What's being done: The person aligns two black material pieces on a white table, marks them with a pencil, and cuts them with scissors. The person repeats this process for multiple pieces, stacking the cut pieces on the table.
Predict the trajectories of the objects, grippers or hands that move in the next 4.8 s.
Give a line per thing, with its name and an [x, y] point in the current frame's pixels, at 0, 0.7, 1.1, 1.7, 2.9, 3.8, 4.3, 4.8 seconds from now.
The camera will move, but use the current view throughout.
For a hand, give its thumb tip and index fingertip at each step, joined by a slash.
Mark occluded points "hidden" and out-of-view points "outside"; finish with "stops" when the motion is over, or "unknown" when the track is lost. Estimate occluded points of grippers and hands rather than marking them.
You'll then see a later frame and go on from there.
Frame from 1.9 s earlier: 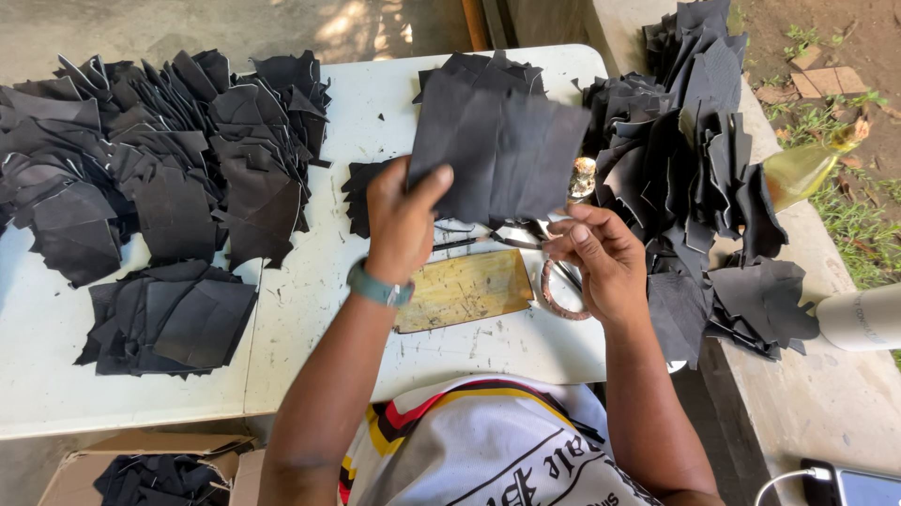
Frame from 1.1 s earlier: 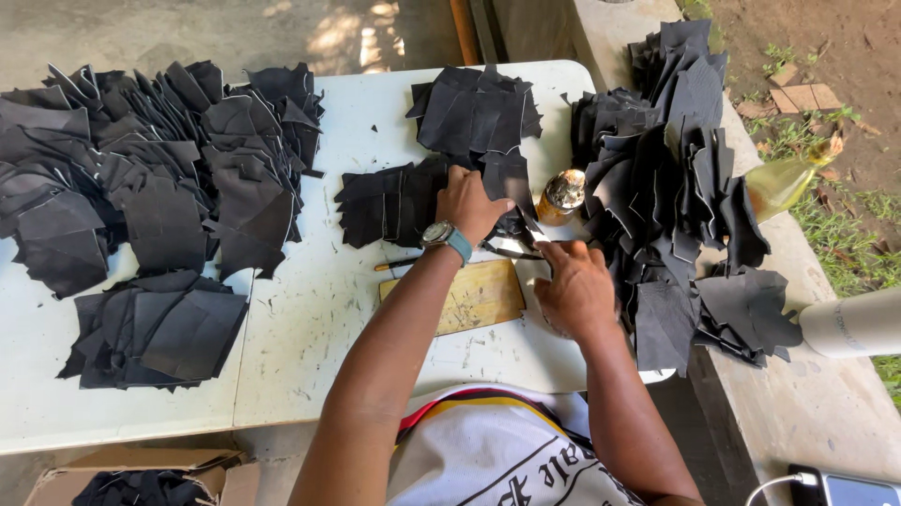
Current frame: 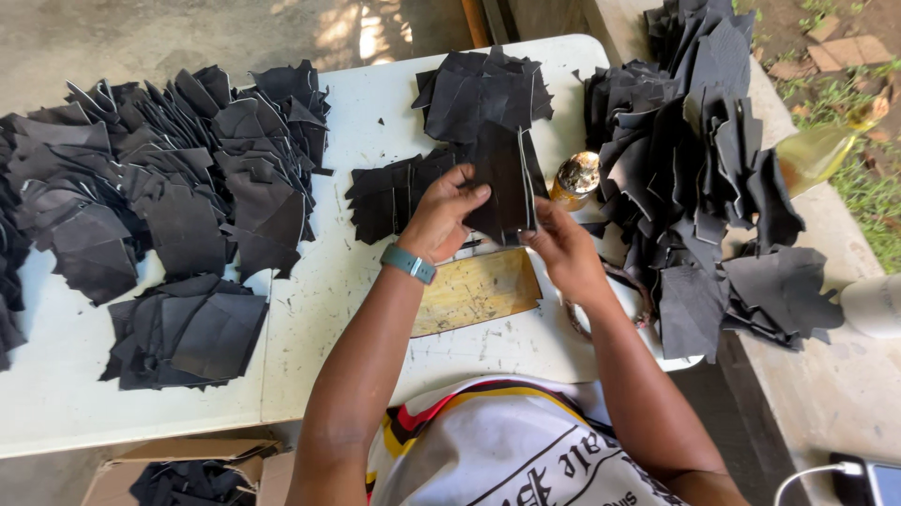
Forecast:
pointed black leather piece: [498, 180] [421, 272] [396, 280] [396, 280] [408, 263] [435, 251] [461, 258] [466, 254]
oblong black leather piece: [532, 176] [548, 241] [500, 276] [499, 275] [522, 249] [528, 238] stops
left hand: [486, 189]/[485, 175] [412, 270]/[403, 255] [482, 269]/[475, 260] [477, 271]/[471, 269] [420, 257]/[395, 222] [422, 230]/[422, 222] [456, 208]/[457, 200] [458, 204]/[460, 196]
right hand: [520, 234]/[522, 218] [550, 239]/[543, 229] [520, 269]/[518, 268] [529, 259]/[516, 240] [520, 251]/[530, 235] [526, 239]/[525, 211] stops

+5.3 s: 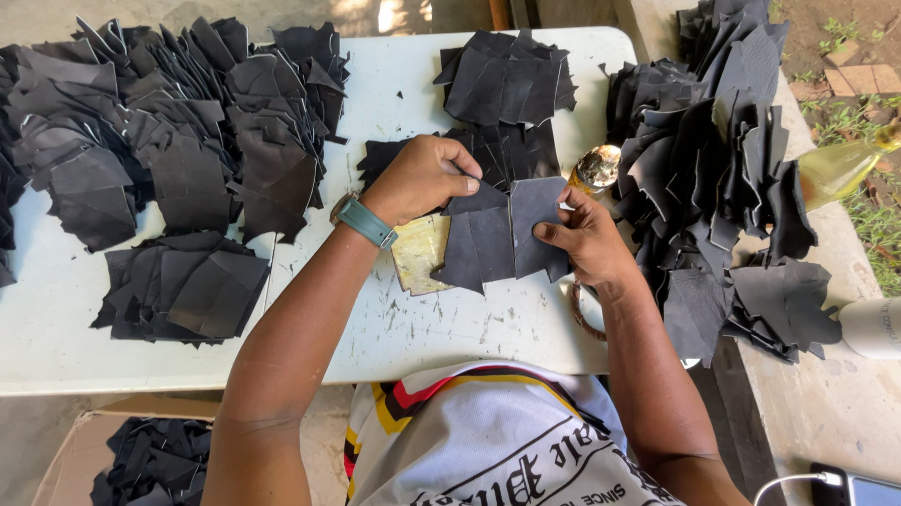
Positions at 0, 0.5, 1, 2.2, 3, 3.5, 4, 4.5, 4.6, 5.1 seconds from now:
pointed black leather piece: [477, 239] [478, 240] [479, 242] [477, 241] [475, 238] [435, 241] stops
left hand: [473, 187]/[474, 180] [475, 189]/[475, 183] [476, 190]/[477, 185] [478, 201]/[482, 187] [474, 200]/[457, 205] [445, 216]/[447, 206] stops
right hand: [537, 229]/[537, 199] [537, 230]/[539, 198] [538, 231]/[539, 200] [537, 234]/[537, 200] [535, 231]/[537, 204] [532, 230]/[541, 204] [526, 245]/[537, 170] [529, 247]/[536, 178] stops

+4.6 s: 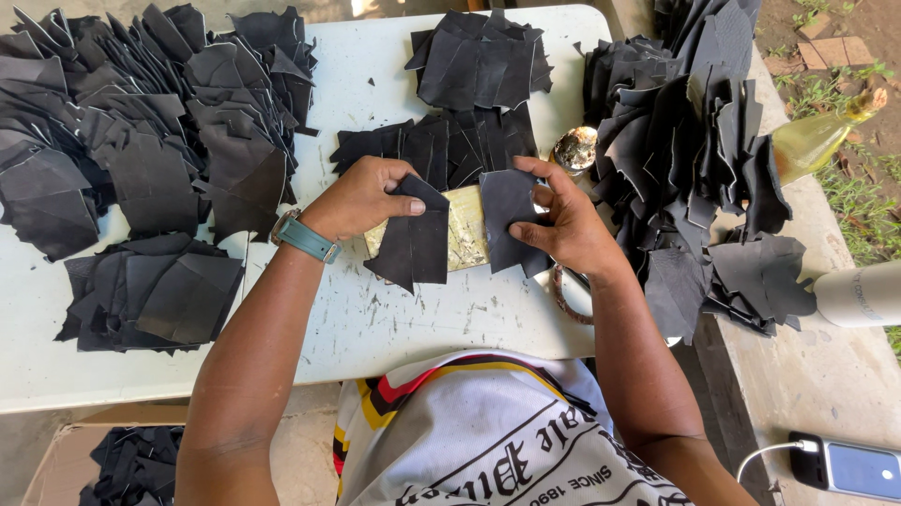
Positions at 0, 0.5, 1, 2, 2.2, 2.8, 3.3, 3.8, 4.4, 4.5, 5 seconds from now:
pointed black leather piece: [414, 236] [415, 236] [413, 236] [421, 218] [442, 236] [453, 227] stops
left hand: [422, 210]/[424, 198] [421, 209]/[423, 199] [422, 208]/[424, 198] [415, 181]/[417, 166] [439, 197]/[440, 186] [445, 179]/[445, 169] stops
right hand: [511, 234]/[514, 164] [510, 233]/[516, 166] [515, 234]/[531, 150] [514, 228]/[509, 184] [512, 229]/[506, 190] [514, 230]/[509, 190] [514, 231]/[507, 185] stops

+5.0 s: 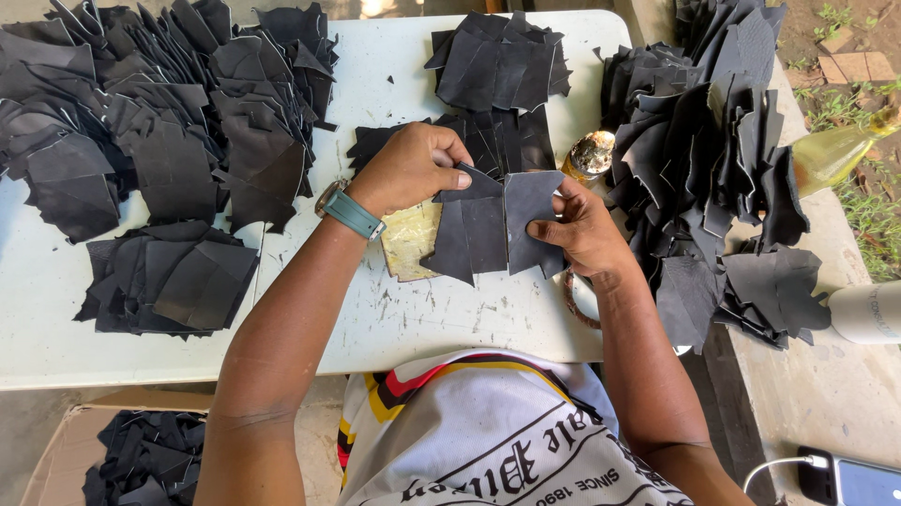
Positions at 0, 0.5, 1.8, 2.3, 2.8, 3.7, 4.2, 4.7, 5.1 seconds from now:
pointed black leather piece: [470, 226] [472, 226] [471, 227] [472, 222] [460, 251] [452, 254] stops
oblong black leather piece: [532, 222] [534, 222] [532, 223] [533, 223] [511, 250] [500, 255] stops
left hand: [465, 182]/[465, 169] [467, 182]/[465, 169] [465, 180]/[462, 169] [396, 96]/[426, 111] [440, 237]/[436, 196] [437, 244]/[416, 215] [438, 245]/[408, 230] [436, 245]/[407, 236] [384, 216]/[403, 208]
right hand: [529, 231]/[524, 183] [530, 231]/[526, 183] [528, 233]/[522, 185] [536, 232]/[531, 184] [517, 257]/[508, 219] [591, 263]/[602, 244] [608, 216]/[606, 206] [606, 197]/[608, 186] [545, 222]/[537, 206]

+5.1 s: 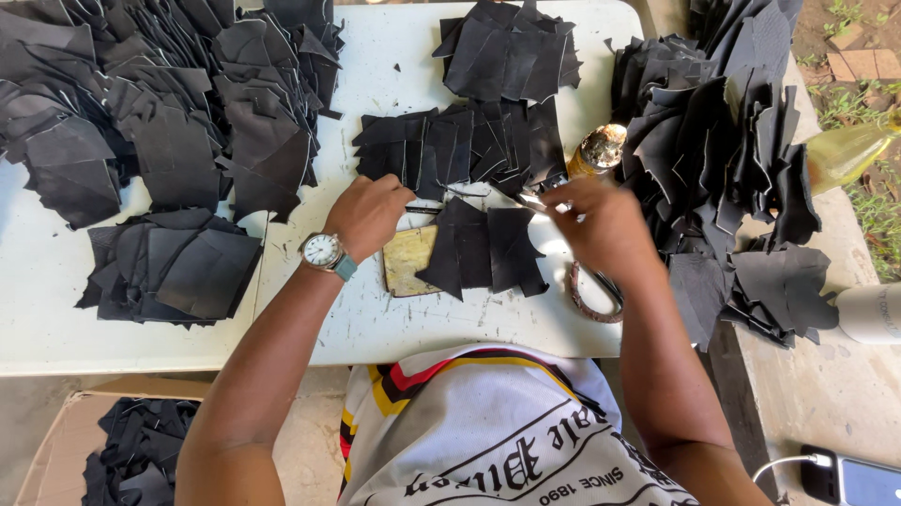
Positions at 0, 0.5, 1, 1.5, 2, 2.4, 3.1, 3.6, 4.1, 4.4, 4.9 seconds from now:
black pencil with orange end: [420, 209] [420, 205] [454, 158] [574, 206] [530, 199] [529, 214] [507, 255] [501, 256] [526, 223] [497, 196] [492, 199]
left hand: [388, 207]/[407, 200] [392, 202]/[390, 211] [403, 204]/[411, 181] [430, 206]/[437, 195] [420, 226]/[423, 213] [437, 235]/[441, 222] [436, 264]/[442, 245] stops
right hand: [551, 216]/[543, 200] [506, 275]/[468, 255] [509, 222]/[512, 185] [523, 204]/[546, 197] [518, 204]/[529, 147] [556, 193]/[532, 193] [469, 278]/[478, 273] [465, 277]/[480, 271] [483, 242]/[491, 228] [457, 214]/[468, 207] [454, 217]/[467, 210]

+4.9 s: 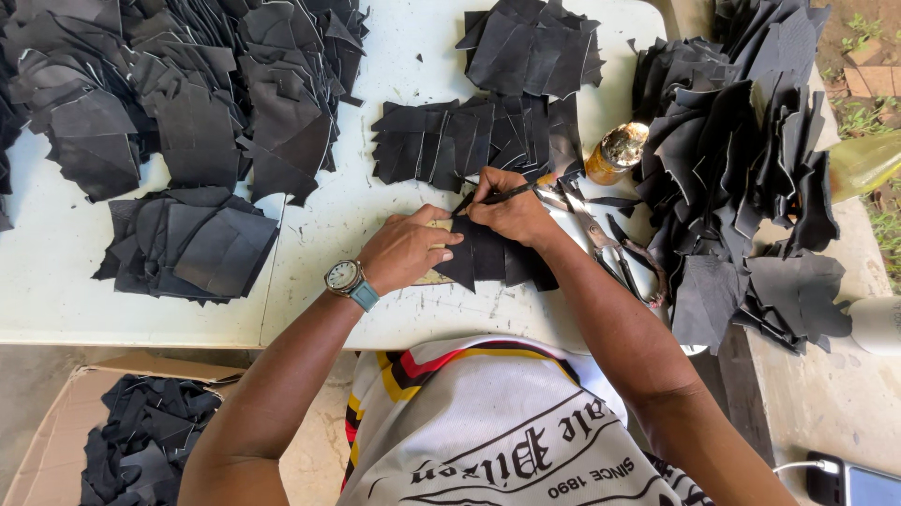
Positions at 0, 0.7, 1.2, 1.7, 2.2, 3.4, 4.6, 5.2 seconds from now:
pointed black leather piece: [476, 249] [476, 249] [482, 240] [465, 241] [485, 216] [505, 196] [512, 194] [505, 200]
oblong black leather piece: [528, 261] [528, 261] [528, 261] [515, 243] [547, 219] [555, 221] [560, 208] [556, 210]
black pencil with orange end: [507, 194] [513, 195] [579, 204] [553, 223] hidden hidden hidden hidden
left hand: [448, 257]/[457, 243] [448, 256]/[455, 237] [459, 261]/[444, 238] [450, 261]/[450, 241] [457, 243]/[484, 215] [505, 245]/[501, 205] [508, 256]/[505, 191] [505, 248]/[494, 200]
right hand: [466, 211]/[480, 205] [465, 200]/[479, 198] [565, 246]/[587, 211] [537, 252]/[559, 204] [516, 243]/[510, 208] [522, 247]/[522, 215] [526, 262]/[526, 219] [515, 257]/[517, 237]

